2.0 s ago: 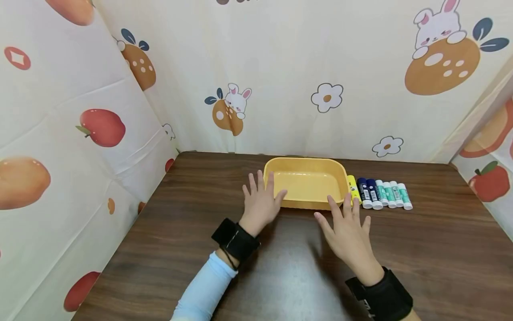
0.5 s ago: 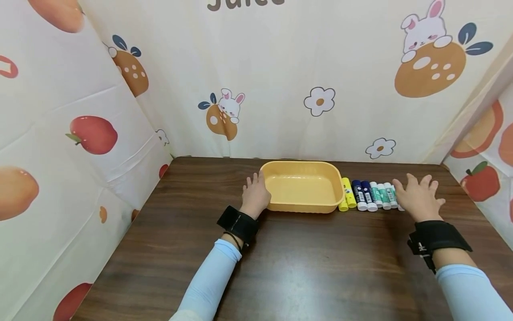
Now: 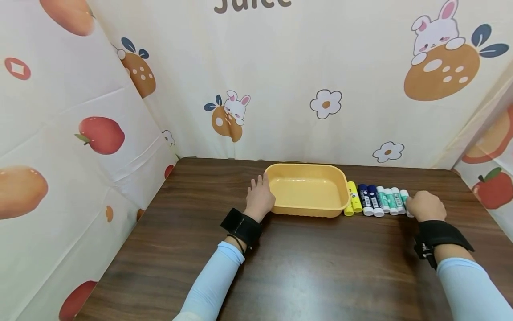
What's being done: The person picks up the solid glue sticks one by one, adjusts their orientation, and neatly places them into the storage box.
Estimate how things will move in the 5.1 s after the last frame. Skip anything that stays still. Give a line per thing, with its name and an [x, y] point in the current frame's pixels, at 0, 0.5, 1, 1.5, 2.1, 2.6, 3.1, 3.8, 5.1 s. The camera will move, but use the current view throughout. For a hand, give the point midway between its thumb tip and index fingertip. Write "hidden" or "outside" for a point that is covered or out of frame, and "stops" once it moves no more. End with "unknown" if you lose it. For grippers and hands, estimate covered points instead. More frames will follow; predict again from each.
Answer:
green and white glue stick: [406, 202] [391, 184] [334, 188] [334, 195] [333, 202] stops
green and white glue stick: [398, 201] [398, 201] [398, 201] [398, 201] [398, 201] [398, 201] [406, 206] [380, 183] [320, 199]
right hand: [417, 206] [388, 188] [339, 189] [330, 195] [354, 185] [413, 197] [416, 207] [381, 184] [324, 202]

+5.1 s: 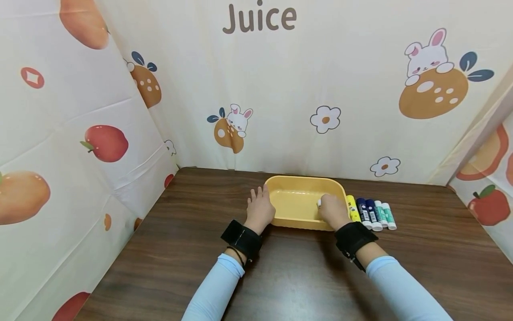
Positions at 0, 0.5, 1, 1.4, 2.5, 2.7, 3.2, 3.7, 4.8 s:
green and white glue stick: [389, 216] [389, 216] [389, 216] [389, 216] [392, 212] [387, 205] [359, 193] [322, 201] [318, 209]
right hand: [324, 211] [361, 189] [401, 214] [401, 219] [396, 216] [390, 210] [361, 195] [326, 205] [321, 210]

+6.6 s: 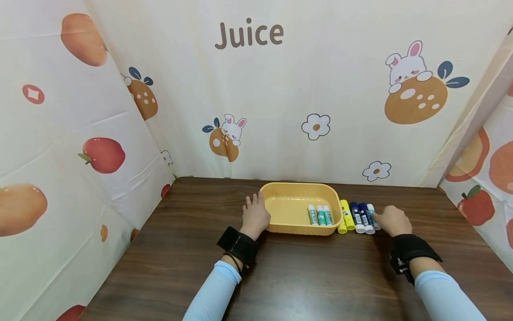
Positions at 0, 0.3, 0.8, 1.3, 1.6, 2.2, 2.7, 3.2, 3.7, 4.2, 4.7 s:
green and white glue stick: [373, 217] [375, 217] [363, 199] [321, 203] [308, 210] [306, 213] stops
right hand: [381, 222] [381, 221] [364, 203] [324, 208] [311, 212] [308, 219] [323, 205] [359, 198] [376, 214] [371, 221] [374, 221]

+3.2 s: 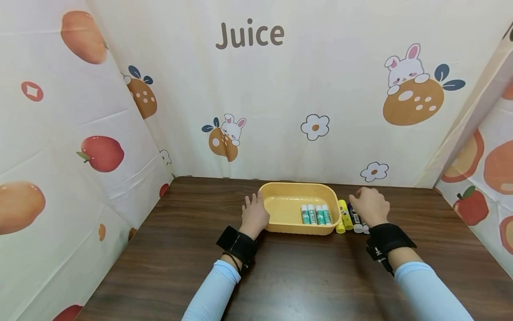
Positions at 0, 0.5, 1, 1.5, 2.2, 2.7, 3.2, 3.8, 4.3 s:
dark blue glue stick: [364, 217] [364, 217] [364, 219] [367, 218] [345, 197] [307, 207] [298, 214] stops
right hand: [357, 198] [374, 214] [369, 221] [372, 220] [348, 199] [310, 207] [301, 215] [308, 210] [355, 197]

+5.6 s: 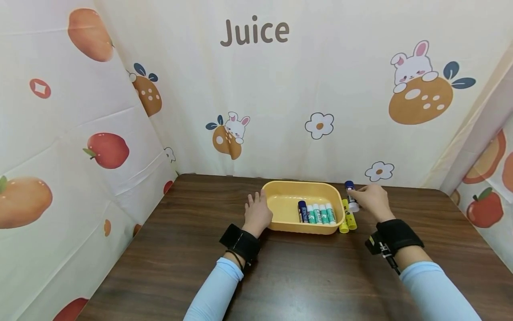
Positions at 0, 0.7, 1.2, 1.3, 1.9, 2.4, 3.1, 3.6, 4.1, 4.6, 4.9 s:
dark blue glue stick: [352, 196] [307, 203] [298, 208] [298, 209] stops
yellow glue stick: [350, 215] [350, 215] [350, 215] [350, 215] [350, 215] [350, 215] [350, 215] [349, 211] [355, 204] [341, 192] [311, 197]
right hand: [354, 198] [308, 204] [300, 210] [299, 211] [297, 215] [315, 198] [358, 200] [354, 214] [359, 208] [343, 195] [313, 201]

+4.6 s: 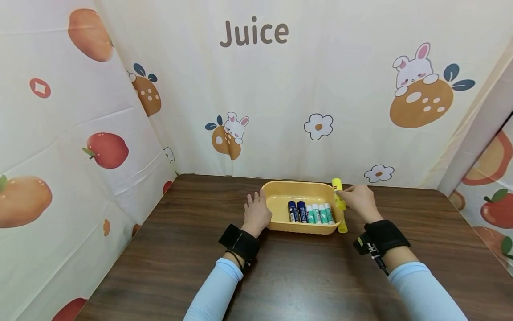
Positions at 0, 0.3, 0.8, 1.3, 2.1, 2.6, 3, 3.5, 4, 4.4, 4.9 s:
yellow glue stick: [339, 193] [310, 199] [288, 206] [288, 209] stops
yellow glue stick: [342, 226] [342, 226] [342, 226] [342, 226] [342, 226] [342, 226] [342, 226] [342, 226] [349, 215] [355, 206] [324, 195]
right hand: [342, 197] [312, 202] [292, 209] [290, 212] [312, 202] [352, 193] [355, 200] [348, 207] unknown

